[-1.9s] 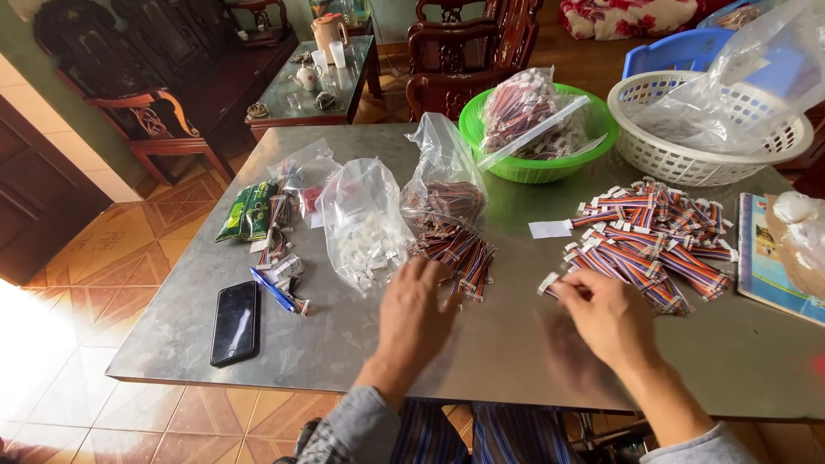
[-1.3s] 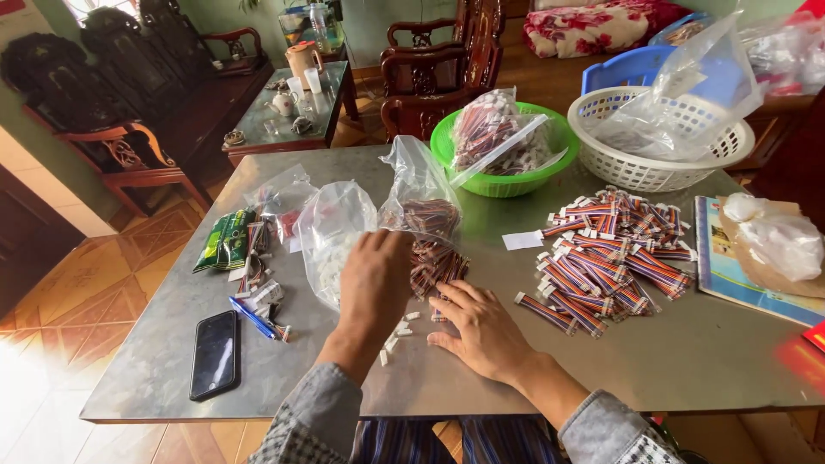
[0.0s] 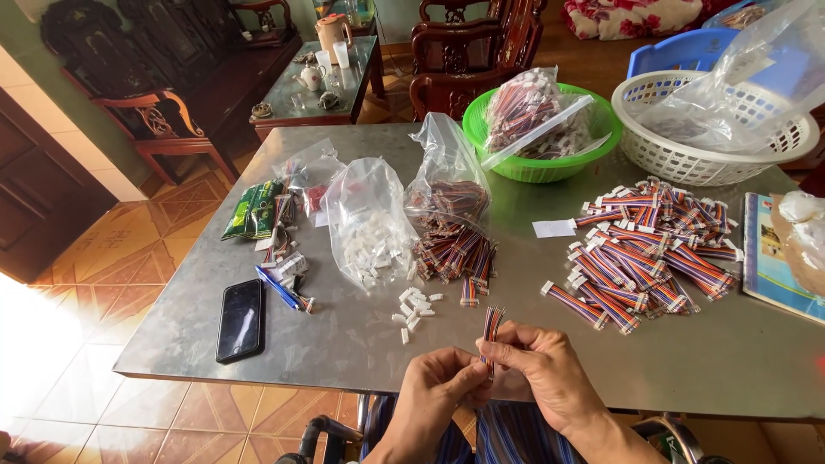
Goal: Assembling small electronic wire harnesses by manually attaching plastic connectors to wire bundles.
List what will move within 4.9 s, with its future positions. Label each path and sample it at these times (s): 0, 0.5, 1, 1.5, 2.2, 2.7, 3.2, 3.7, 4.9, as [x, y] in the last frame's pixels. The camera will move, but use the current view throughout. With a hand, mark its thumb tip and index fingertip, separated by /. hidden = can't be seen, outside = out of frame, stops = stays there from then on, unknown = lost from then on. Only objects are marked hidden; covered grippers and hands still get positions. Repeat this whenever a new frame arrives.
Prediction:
striped ribbon wire harness: [489, 340] [485, 353] [490, 366] [500, 389] [513, 325] [514, 326] [502, 338] [504, 340] [505, 346]
left hand: [485, 362]/[487, 377] [482, 373]/[484, 385] [480, 368]/[476, 357] [493, 351]/[490, 358] [447, 301]/[437, 279] [468, 302]/[473, 304] [473, 321]/[480, 317] [476, 327]/[483, 324] [476, 342]/[484, 333]
right hand: [481, 347]/[487, 356] [478, 347]/[484, 361] [480, 353]/[484, 361] [487, 365]/[499, 381] [511, 324]/[507, 334] [504, 325]/[498, 333] [494, 336]/[488, 343] [496, 337]/[498, 353] [496, 341]/[496, 359]

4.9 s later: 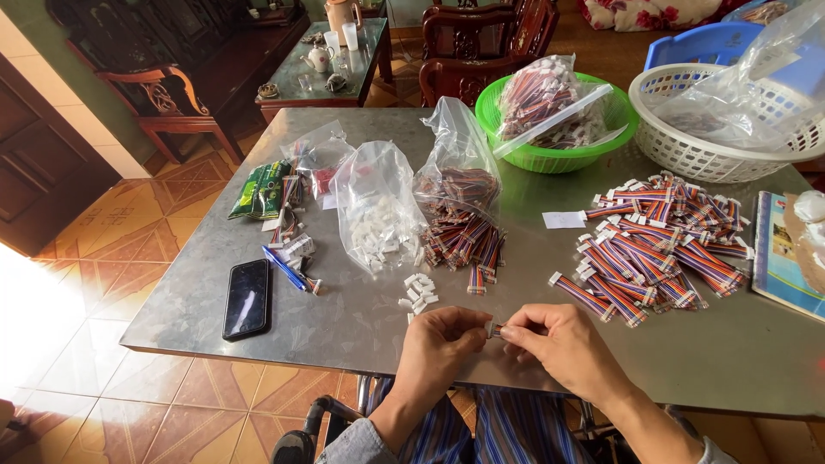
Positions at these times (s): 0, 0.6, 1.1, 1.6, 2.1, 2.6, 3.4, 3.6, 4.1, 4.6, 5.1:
striped ribbon wire harness: [512, 335] [510, 333] [511, 333] [511, 335] [512, 332] [510, 333] [516, 333] [520, 325] [559, 304] [587, 313] [587, 313]
small white plastic connector: [491, 329] [487, 328] [489, 328] [488, 329] [490, 323] [490, 324] [499, 320] [506, 312] hidden hidden hidden
left hand: [483, 330]/[491, 321] [484, 329]/[487, 323] [484, 328]/[492, 321] [483, 329]/[491, 323] [484, 322]/[491, 318] [488, 324]/[491, 336] [494, 318]/[494, 337] [501, 313]/[499, 330] [468, 283]/[461, 275] [428, 276]/[427, 280] [447, 297]/[456, 297]
right hand: [503, 330]/[502, 347] [497, 331]/[498, 342] [500, 329]/[500, 345] [495, 337]/[499, 354] [497, 332]/[500, 349] [495, 333]/[492, 344] [494, 333]/[493, 348] [502, 327]/[504, 343] [535, 305]/[540, 278] [482, 313]/[494, 268] [477, 316]/[478, 267]

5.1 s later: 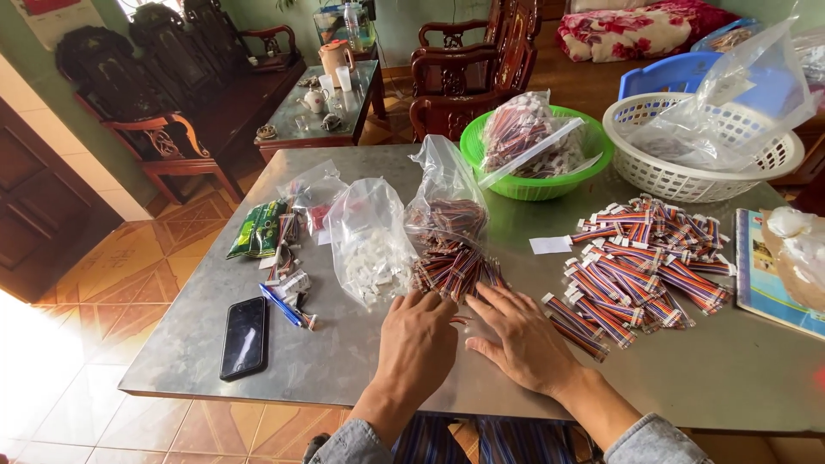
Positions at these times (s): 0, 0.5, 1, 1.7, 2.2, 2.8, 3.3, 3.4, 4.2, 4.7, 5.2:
striped ribbon wire harness: [459, 320] [475, 337] [490, 366] [493, 406] [483, 382] [493, 367] [496, 355] [495, 355] [498, 362] [506, 372] [502, 369]
small white plastic connector: hidden hidden hidden hidden hidden hidden [441, 338] [458, 343] [475, 355] [486, 368] [483, 365]
left hand: [437, 327]/[446, 326] [476, 362]/[460, 324] [489, 394]/[471, 336] [487, 374]/[482, 378] [472, 364]/[469, 382] [404, 348]/[394, 354] [440, 340]/[443, 337] [454, 340]/[462, 340] [474, 352]/[479, 348] [479, 369]/[485, 355] [477, 364]/[484, 356]
right hand: [469, 345]/[467, 296] [469, 360]/[468, 363] [484, 361]/[485, 364] [479, 388]/[502, 408] [477, 382]/[472, 387] [483, 368]/[495, 387] [490, 356]/[490, 370] [487, 358]/[484, 369] [492, 361]/[499, 381] [493, 370]/[496, 384] [489, 365]/[493, 387]

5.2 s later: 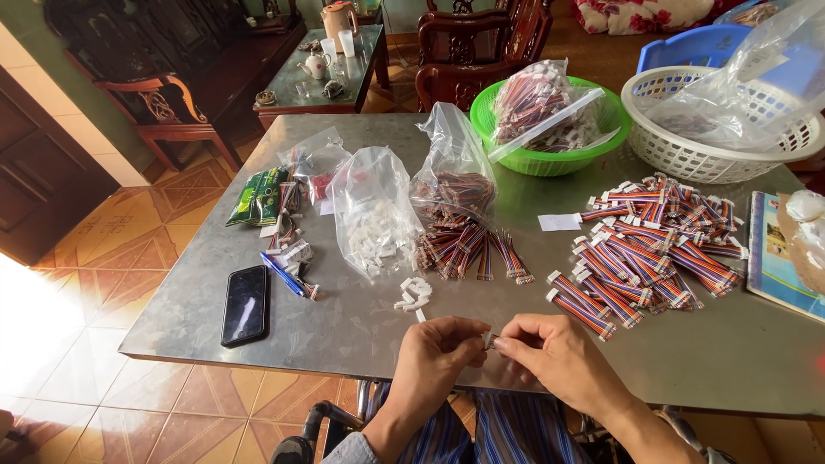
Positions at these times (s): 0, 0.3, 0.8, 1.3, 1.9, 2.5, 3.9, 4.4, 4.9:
striped ribbon wire harness: [508, 345] [508, 346] [510, 341] [507, 343] [515, 345] [561, 307] [578, 307] stops
striped ribbon wire harness: [513, 258] [513, 258] [513, 258] [513, 258] [513, 258] [513, 258] [494, 324] [493, 346] [486, 382]
small white plastic connector: [489, 340] [487, 340] [486, 335] [485, 337] [494, 335] [538, 294] [552, 290] stops
left hand: [483, 339]/[490, 332] [483, 339]/[490, 330] [481, 334]/[489, 328] [480, 326]/[482, 347] [486, 327]/[486, 346] [520, 304]/[518, 289] [490, 347]/[489, 352] [489, 368]/[487, 377] [487, 345]/[483, 353]
right hand: [494, 341]/[498, 362] [495, 347]/[498, 363] [494, 345]/[499, 363] [487, 347]/[489, 351] [488, 347]/[492, 361] [541, 306]/[543, 319] [485, 331]/[482, 333] [490, 333]/[489, 336] [474, 357]/[485, 380]

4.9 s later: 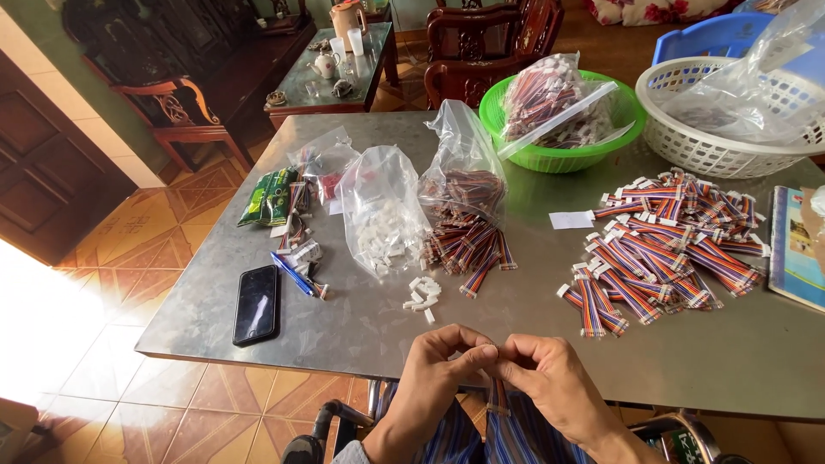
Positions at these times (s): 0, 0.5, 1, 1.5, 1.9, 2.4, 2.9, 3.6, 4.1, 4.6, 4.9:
striped ribbon wire harness: [496, 384] [512, 391] [504, 344] [517, 337] [516, 338] [514, 340] [519, 346] [519, 353] [522, 349] [517, 347] [516, 351]
small white plastic connector: [429, 316] [429, 316] [429, 316] [453, 321] [475, 327] [491, 331] [496, 339] stops
left hand: [497, 347]/[493, 355] [509, 355]/[499, 357] [495, 340]/[477, 334] [434, 316]/[425, 321] [480, 330]/[479, 328] [486, 329]/[496, 321] [493, 337]/[501, 328] [486, 347]/[498, 338] [487, 344]/[499, 336] [485, 330]/[499, 334] [493, 337]/[495, 352]
right hand: [484, 359]/[495, 382] [496, 364]/[516, 385] [503, 341]/[496, 354] [511, 335]/[515, 354] [509, 337]/[512, 354] [510, 341]/[506, 353] [508, 342]/[515, 368] [507, 351]/[513, 373] [509, 354]/[516, 369] [500, 349]/[502, 365] [498, 348]/[499, 364]

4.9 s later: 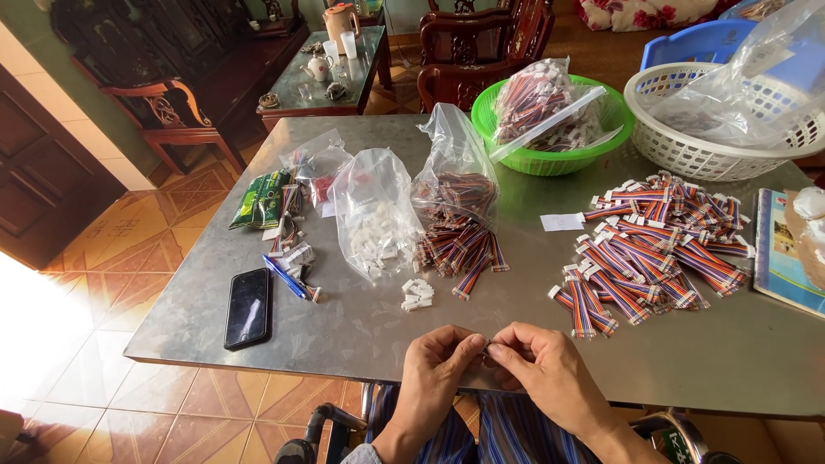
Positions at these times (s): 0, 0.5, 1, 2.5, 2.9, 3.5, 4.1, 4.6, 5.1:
striped ribbon wire harness: [507, 352] [509, 351] [515, 347] [579, 310] stops
striped ribbon wire harness: [472, 276] [472, 276] [472, 276] [505, 325] [503, 348] [502, 375] [506, 389] [501, 348] [515, 336]
small white plastic connector: [486, 345] [487, 343] [495, 337] [556, 292] stops
left hand: [484, 338]/[486, 353] [482, 332]/[481, 356] [491, 330]/[490, 351] [499, 354]/[487, 303] [491, 376]/[486, 319] [495, 340]/[493, 348] [497, 346]/[486, 359] [489, 344]/[485, 326] [440, 310]/[433, 301]
right hand: [490, 349]/[491, 365] [488, 354]/[493, 367] [493, 347]/[501, 367] [494, 343]/[490, 345] [496, 339]/[493, 337] [489, 355]/[484, 366] [487, 365]/[498, 383] [495, 344]/[490, 354] [508, 334]/[507, 350]

